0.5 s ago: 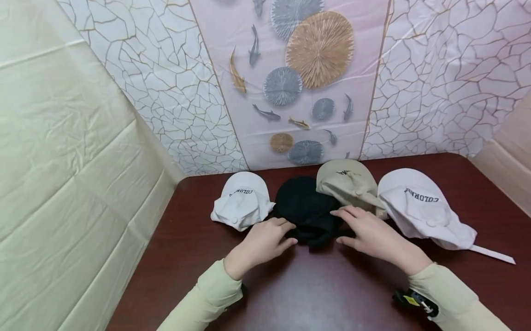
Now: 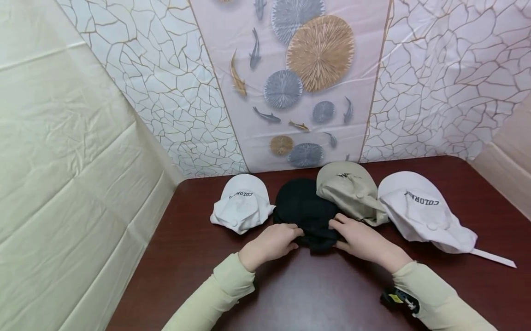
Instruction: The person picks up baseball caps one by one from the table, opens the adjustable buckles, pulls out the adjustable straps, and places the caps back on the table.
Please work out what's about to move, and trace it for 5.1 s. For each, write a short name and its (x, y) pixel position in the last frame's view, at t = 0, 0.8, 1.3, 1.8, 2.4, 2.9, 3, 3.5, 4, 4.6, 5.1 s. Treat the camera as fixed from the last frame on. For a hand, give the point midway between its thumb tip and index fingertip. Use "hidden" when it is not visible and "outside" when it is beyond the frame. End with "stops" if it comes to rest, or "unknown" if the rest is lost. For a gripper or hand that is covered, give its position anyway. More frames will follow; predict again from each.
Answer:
black baseball cap: (305, 212) (309, 207) (312, 200) (309, 190) (308, 190) (307, 187) (306, 187) (308, 185) (305, 187) (297, 192) (301, 191)
left hand: (304, 241) (298, 214) (297, 204) (290, 192) (294, 198) (296, 198) (296, 198) (289, 203) (303, 214) (300, 218) (301, 219)
right hand: (335, 237) (337, 207) (354, 204) (343, 227) (327, 206) (328, 194) (328, 194) (326, 193) (324, 196) (310, 208) (308, 210)

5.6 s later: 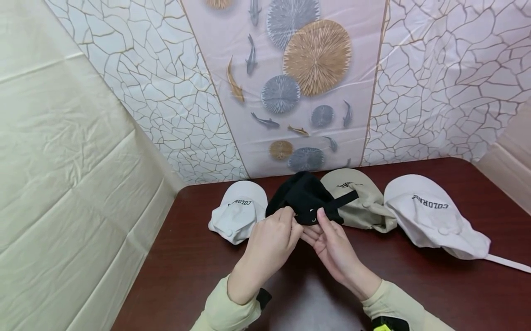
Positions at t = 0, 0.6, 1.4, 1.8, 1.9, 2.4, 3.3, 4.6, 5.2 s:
black baseball cap: (302, 196) (302, 194) (302, 197) (302, 198) (302, 197) (300, 196) (292, 200) stops
left hand: (297, 221) (301, 218) (295, 219) (292, 224) (291, 224) (286, 224) (293, 228) (288, 235) (302, 229)
right hand: (312, 209) (309, 220) (313, 216) (312, 219) (313, 218) (319, 212) (308, 221) (322, 220) (318, 222)

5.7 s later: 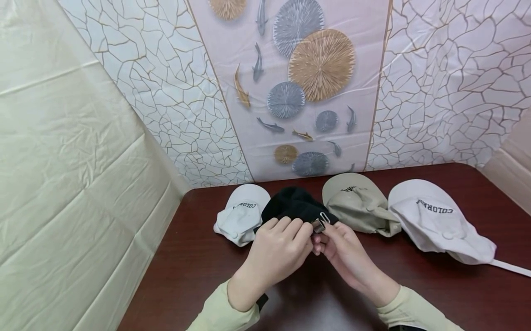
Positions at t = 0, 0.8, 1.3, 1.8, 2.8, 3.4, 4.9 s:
black baseball cap: (295, 207) (291, 207) (297, 232) (304, 252) (303, 259) (303, 260) (299, 231)
left hand: (311, 229) (293, 234) (295, 256) (296, 307) (285, 328) (289, 284) (294, 245)
right hand: (320, 224) (330, 219) (334, 239) (350, 284) (366, 308) (345, 273) (322, 248)

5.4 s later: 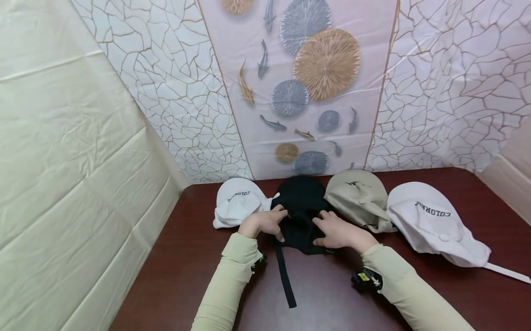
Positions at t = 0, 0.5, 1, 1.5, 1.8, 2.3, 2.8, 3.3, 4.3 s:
white COLORADO baseball cap: (241, 202) (241, 202) (241, 202) (241, 202) (241, 202) (241, 202) (238, 202) (241, 202) (238, 245)
left hand: (293, 225) (293, 225) (285, 209) (285, 184) (249, 188) (217, 198) (235, 208) (240, 213) (243, 268)
right hand: (317, 231) (317, 231) (320, 217) (326, 191) (303, 193) (268, 196) (257, 208) (257, 216) (263, 264)

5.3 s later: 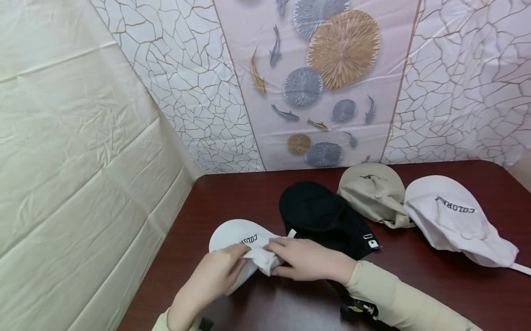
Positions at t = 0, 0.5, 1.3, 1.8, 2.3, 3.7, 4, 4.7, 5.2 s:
black baseball cap: (324, 221) (324, 221) (322, 218) (314, 207) hidden (292, 183) stops
white COLORADO baseball cap: (246, 250) (255, 230) (252, 226) (248, 225) (249, 222) (281, 202) (281, 202) (322, 242) (318, 214)
left hand: (255, 255) (246, 212) (242, 206) (239, 204) (237, 200) (253, 181) (255, 181) (266, 189) (302, 211)
right hand: (273, 259) (280, 221) (295, 249) (285, 229) unknown

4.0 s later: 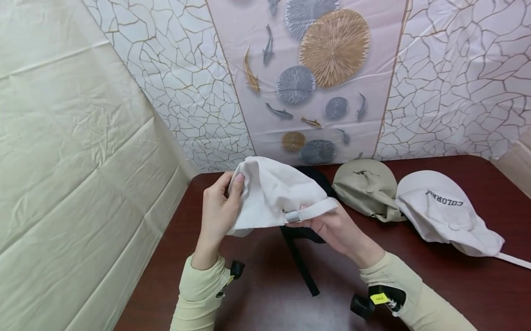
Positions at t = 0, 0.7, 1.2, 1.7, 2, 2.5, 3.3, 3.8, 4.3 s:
white COLORADO baseball cap: (272, 195) (313, 232) (310, 206) (309, 207) (310, 208) (311, 217) (313, 221) (315, 215) (317, 219)
left hand: (249, 178) (261, 186) (296, 206) (294, 206) (290, 203) (293, 204) (289, 206) stops
right hand: (305, 203) (307, 195) (308, 192) (307, 194) (308, 189) (307, 195) (318, 186) (323, 183) (318, 189)

